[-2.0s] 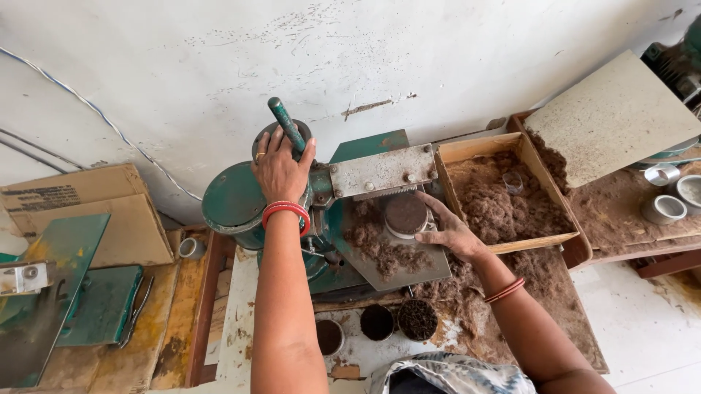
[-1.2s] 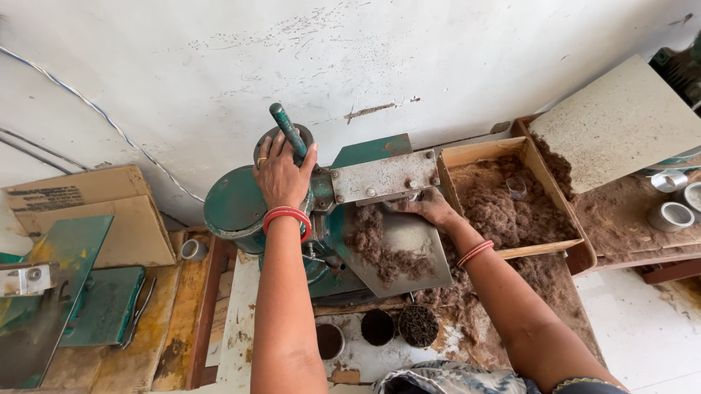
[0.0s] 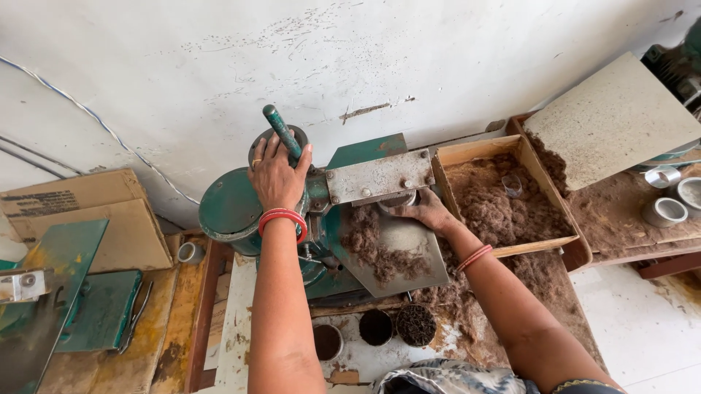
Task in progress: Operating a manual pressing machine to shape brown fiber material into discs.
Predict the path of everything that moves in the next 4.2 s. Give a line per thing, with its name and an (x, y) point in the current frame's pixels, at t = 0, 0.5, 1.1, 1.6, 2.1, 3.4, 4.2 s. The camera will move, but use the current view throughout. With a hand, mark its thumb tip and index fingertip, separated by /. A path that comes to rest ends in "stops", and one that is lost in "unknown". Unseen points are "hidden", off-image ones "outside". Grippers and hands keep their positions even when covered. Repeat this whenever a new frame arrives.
metal cup of trimmed brown fiber: (396, 201) (403, 219) (405, 211) (449, 322) (337, 309) (311, 346) (311, 346)
metal cup of brown fiber: (376, 326) (376, 326) (376, 326) (376, 326) (376, 326) (407, 257) (390, 217)
left hand: (311, 148)/(295, 138) (312, 149)/(297, 147) (312, 144)/(294, 137) (333, 113)/(312, 106) unknown
right hand: (396, 209)/(404, 188) (400, 243)/(413, 200) (405, 229)/(420, 189) (436, 346)/(445, 298) (330, 334)/(335, 288) (400, 277)/(408, 227) (386, 242)/(411, 197)

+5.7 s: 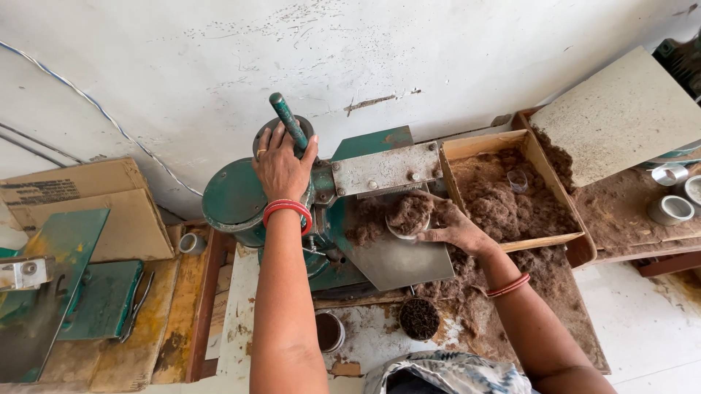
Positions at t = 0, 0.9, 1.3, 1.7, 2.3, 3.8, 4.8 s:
metal cup of brown fiber: (407, 217) (403, 199) (409, 205) (409, 214) (404, 202) (405, 203) (408, 212)
right hand: (419, 239)/(422, 196) (406, 205)/(406, 184) (407, 218)/(412, 189) (414, 239)/(430, 198) (409, 211)/(413, 185) (404, 213)/(412, 183) (408, 232)/(421, 199)

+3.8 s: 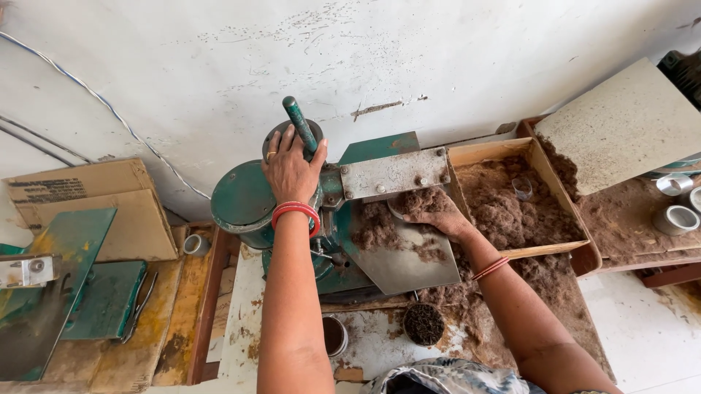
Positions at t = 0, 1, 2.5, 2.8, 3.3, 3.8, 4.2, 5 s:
metal cup of brown fiber: (411, 206) (413, 215) (412, 216) (410, 211) (411, 200) (417, 217) (410, 210) (414, 222)
right hand: (409, 216)/(418, 186) (413, 235)/(426, 202) (415, 232)/(426, 202) (412, 223)/(427, 194) (409, 209)/(420, 184) (418, 242)/(433, 200) (412, 221)/(433, 192) (424, 243)/(444, 204)

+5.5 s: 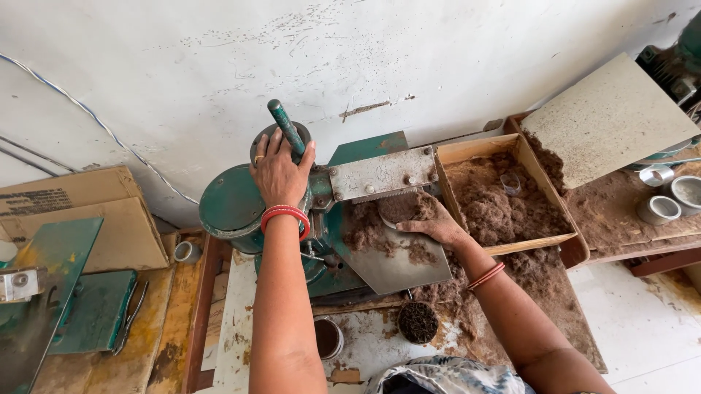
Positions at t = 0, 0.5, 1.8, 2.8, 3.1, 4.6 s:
right hand: (406, 224)/(418, 194) (401, 203)/(406, 183) (403, 207)/(407, 187) (405, 237)/(414, 195) (401, 222)/(416, 189) (401, 217)/(404, 189)

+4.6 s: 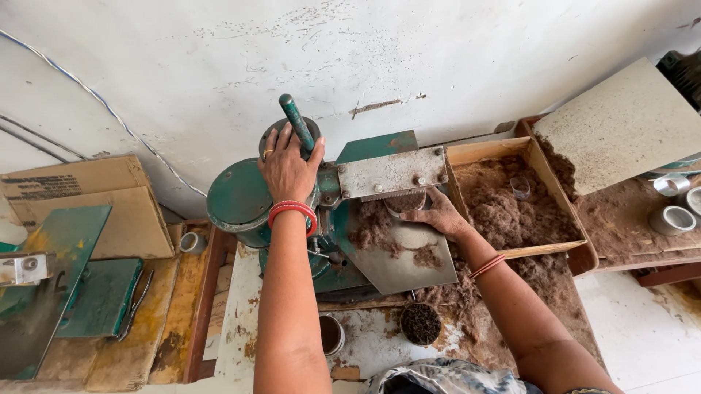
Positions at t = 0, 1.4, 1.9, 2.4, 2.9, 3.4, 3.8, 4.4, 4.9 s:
metal cup of brown fiber: (405, 204) (405, 208) (404, 200) (408, 217) (403, 205) (405, 206) (410, 219) (404, 201) (412, 219)
right hand: (408, 215)/(413, 187) (407, 221)/(411, 192) (409, 207)/(417, 185) (410, 240)/(419, 199) (404, 217)/(407, 189) (410, 222)/(416, 190) (411, 244)/(419, 199) (406, 209)/(410, 186) (416, 239)/(424, 197)

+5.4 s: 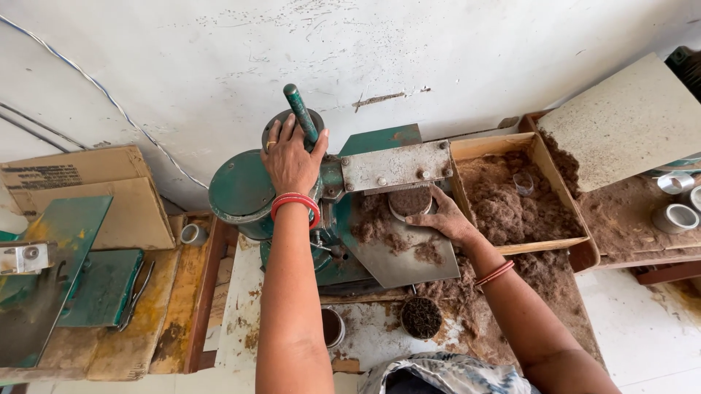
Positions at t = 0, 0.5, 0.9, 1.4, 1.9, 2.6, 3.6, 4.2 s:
metal cup of brown fiber: (410, 202) (409, 191) (419, 216) (411, 202) (409, 192) (411, 206) (417, 217) (409, 199)
right hand: (412, 220)/(425, 183) (409, 194)/(415, 167) (424, 241)/(427, 196) (411, 219)/(429, 184) (409, 196)/(411, 175) (411, 225)/(425, 187) (424, 244)/(426, 200) (408, 212)/(413, 182)

